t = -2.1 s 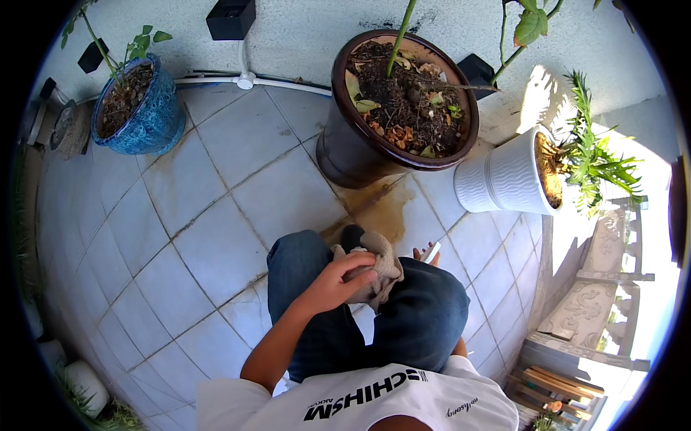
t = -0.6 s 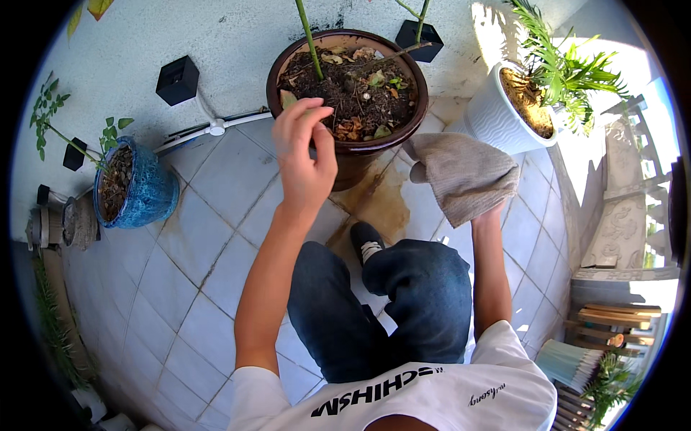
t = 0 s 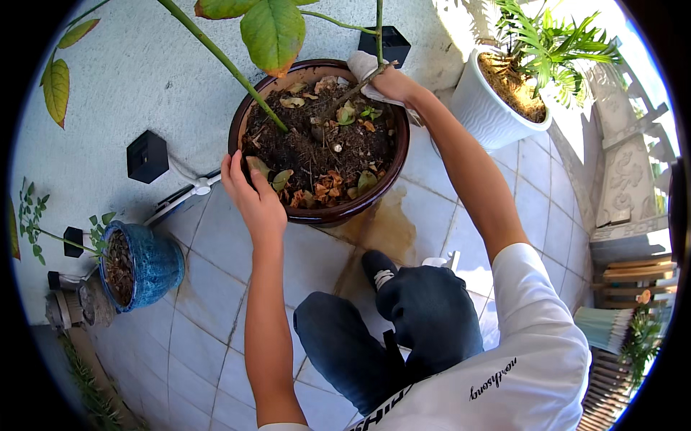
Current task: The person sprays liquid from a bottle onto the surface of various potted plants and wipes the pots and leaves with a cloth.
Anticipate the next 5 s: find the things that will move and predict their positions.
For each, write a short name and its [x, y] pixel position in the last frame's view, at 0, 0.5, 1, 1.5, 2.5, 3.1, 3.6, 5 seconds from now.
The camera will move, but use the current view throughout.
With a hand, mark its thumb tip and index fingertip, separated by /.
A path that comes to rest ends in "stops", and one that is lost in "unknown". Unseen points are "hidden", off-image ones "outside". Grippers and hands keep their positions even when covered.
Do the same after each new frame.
beige cloth: [369, 75] [383, 86] [395, 156] [373, 84] [364, 191] [378, 189] [411, 127] [266, 173]
left hand: [254, 169]/[241, 151] [247, 172]/[244, 150] [247, 174]/[246, 153] [244, 179]/[244, 157] [233, 187]/[245, 172] [242, 177]/[255, 157] [255, 172]/[267, 151] [261, 159]/[253, 140]
right hand: [363, 73]/[356, 65] [371, 84]/[360, 69] [387, 151]/[385, 131] [370, 90]/[352, 96] [365, 189]/[360, 181] [375, 187]/[371, 176] [408, 128]/[411, 113] [305, 256]/[340, 215]

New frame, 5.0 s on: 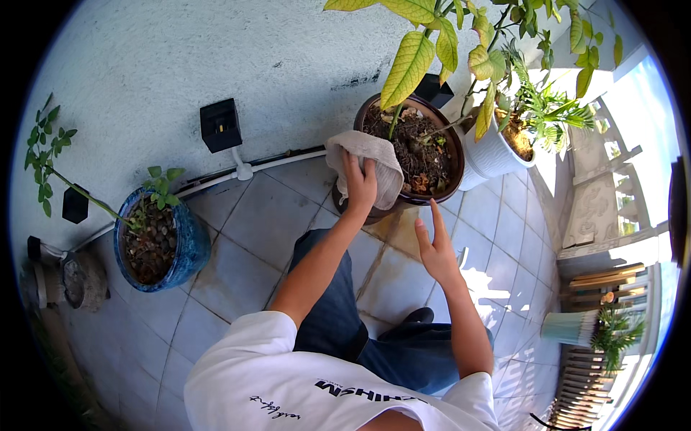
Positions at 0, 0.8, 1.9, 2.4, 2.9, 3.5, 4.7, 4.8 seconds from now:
beige cloth: [367, 167] [353, 208] [377, 187] [379, 211] [433, 209] [426, 186] [357, 240] [358, 242]
left hand: [369, 155]/[358, 139] [357, 195]/[361, 184] [381, 196]/[385, 172] [378, 201]/[379, 191] [448, 205]/[440, 196] [424, 267]/[414, 257] [355, 248]/[356, 239] [344, 246]/[348, 235]
right hand: [421, 223]/[436, 201] [474, 196]/[475, 190] [455, 152]/[459, 145] [459, 166]/[446, 156] [454, 198]/[446, 184] [429, 153]/[422, 151] [422, 263]/[410, 244] [443, 243]/[436, 232]

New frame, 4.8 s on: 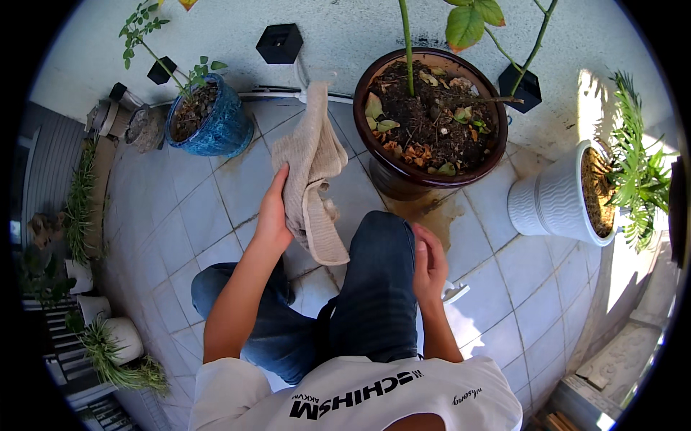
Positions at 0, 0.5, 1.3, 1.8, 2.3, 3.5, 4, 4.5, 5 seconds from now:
beige cloth: [311, 175] [328, 176] [242, 229] [316, 255] [301, 277] [146, 180] [150, 199] [164, 261] [200, 261]
white spray bottle: [455, 292] [450, 291] [433, 258] [301, 181] [171, 183] [157, 128] [152, 153] [154, 176] [175, 193]
left hand: [287, 165]/[310, 165] [322, 168]/[324, 178] [289, 212]/[280, 201] [356, 271]/[362, 264] [326, 262]/[331, 257] [139, 175]/[150, 189] [147, 191]/[157, 202] [176, 258]/[177, 261] [192, 283]/[200, 286]
right hand: [420, 248]/[421, 231] [445, 289]/[461, 285] [427, 251]/[429, 242] [310, 170]/[311, 165] [178, 176]/[181, 172] [180, 115]/[183, 118] [176, 132]/[179, 137] [166, 170]/[168, 170] [179, 193]/[181, 191]

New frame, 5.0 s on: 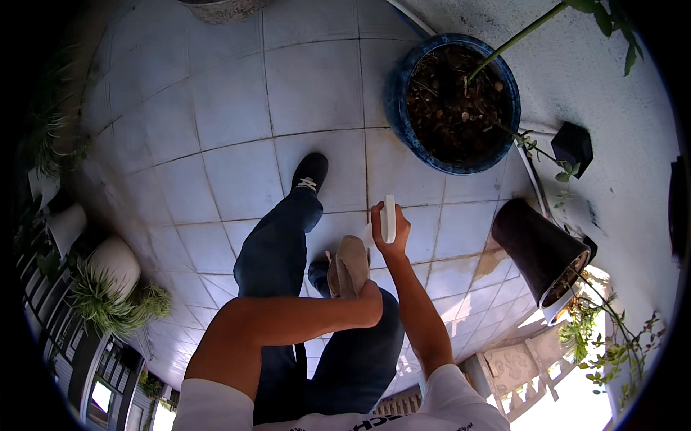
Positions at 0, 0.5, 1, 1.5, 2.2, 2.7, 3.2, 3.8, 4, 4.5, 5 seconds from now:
beige cloth: [350, 266] [383, 235] [354, 231] [358, 242] [357, 249] [413, 263] [474, 257] [469, 260] [469, 273] [442, 252] [443, 245]
white spray bottle: [384, 223] [424, 183] [452, 211] [453, 212] [421, 199] [437, 219] hidden hidden hidden hidden hidden
left hand: [361, 307]/[362, 303] [387, 280]/[390, 273] [369, 263]/[374, 255] [366, 268]/[370, 260] [361, 274]/[373, 265] [411, 272]/[408, 252] [432, 290]/[469, 240] [462, 283]/[475, 232] [455, 283]/[471, 213] [484, 242]/[488, 217] [473, 165]/[463, 123]
right hand: [376, 209]/[381, 209] [412, 174]/[417, 175] [446, 195]/[450, 197] [446, 199]/[449, 199] [410, 195]/[415, 192] [429, 208]/[446, 206] [420, 233]/[437, 225] [459, 246]/[487, 209] [476, 296]/[472, 279] [426, 223]/[446, 198] [446, 232]/[460, 221]

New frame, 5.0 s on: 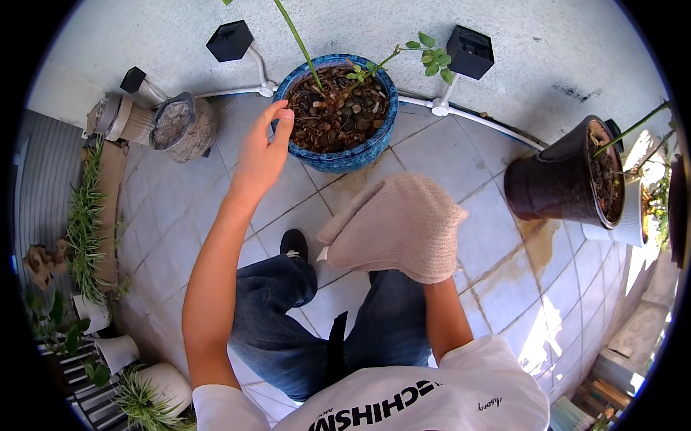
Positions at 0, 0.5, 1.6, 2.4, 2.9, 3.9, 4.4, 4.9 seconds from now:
beige cloth: [402, 228] [408, 130] [370, 181] [393, 137] [381, 179] [322, 189] [307, 157] [303, 119]
left hand: [294, 115]/[285, 104] [292, 87]/[274, 80] [287, 93]/[285, 84] [284, 91]/[286, 84] [290, 93]/[290, 85] [296, 192]/[303, 184] [313, 159]/[304, 140] [310, 70]/[321, 67]
right hand: [393, 213]/[396, 191] [392, 115]/[393, 108] [397, 143]/[399, 138] [392, 120]/[392, 135] [372, 163]/[382, 156] [310, 180]/[322, 173] [339, 183]/[350, 181] [361, 157]/[389, 157]

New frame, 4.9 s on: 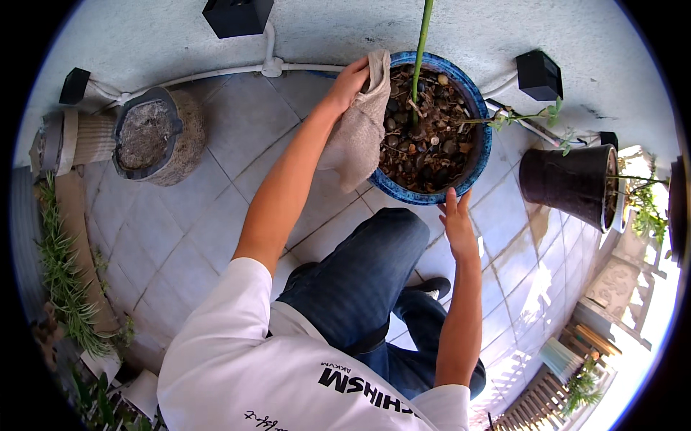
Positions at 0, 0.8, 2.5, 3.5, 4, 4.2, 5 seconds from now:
beige cloth: [362, 124] [343, 176] [338, 124] [410, 199] [445, 193] [444, 195] [458, 254]
left hand: [375, 61]/[381, 55] [353, 136]/[359, 138] [377, 93]/[387, 73] [370, 203]/[373, 197] [375, 224]/[391, 212] [391, 253]/[406, 252] [445, 236]/[453, 226]
right hand: [453, 188]/[464, 178] [457, 188]/[468, 183] [449, 187]/[462, 179] [447, 201]/[437, 183] [476, 159]/[469, 143] [463, 171]/[461, 156] [446, 282]/[463, 257]

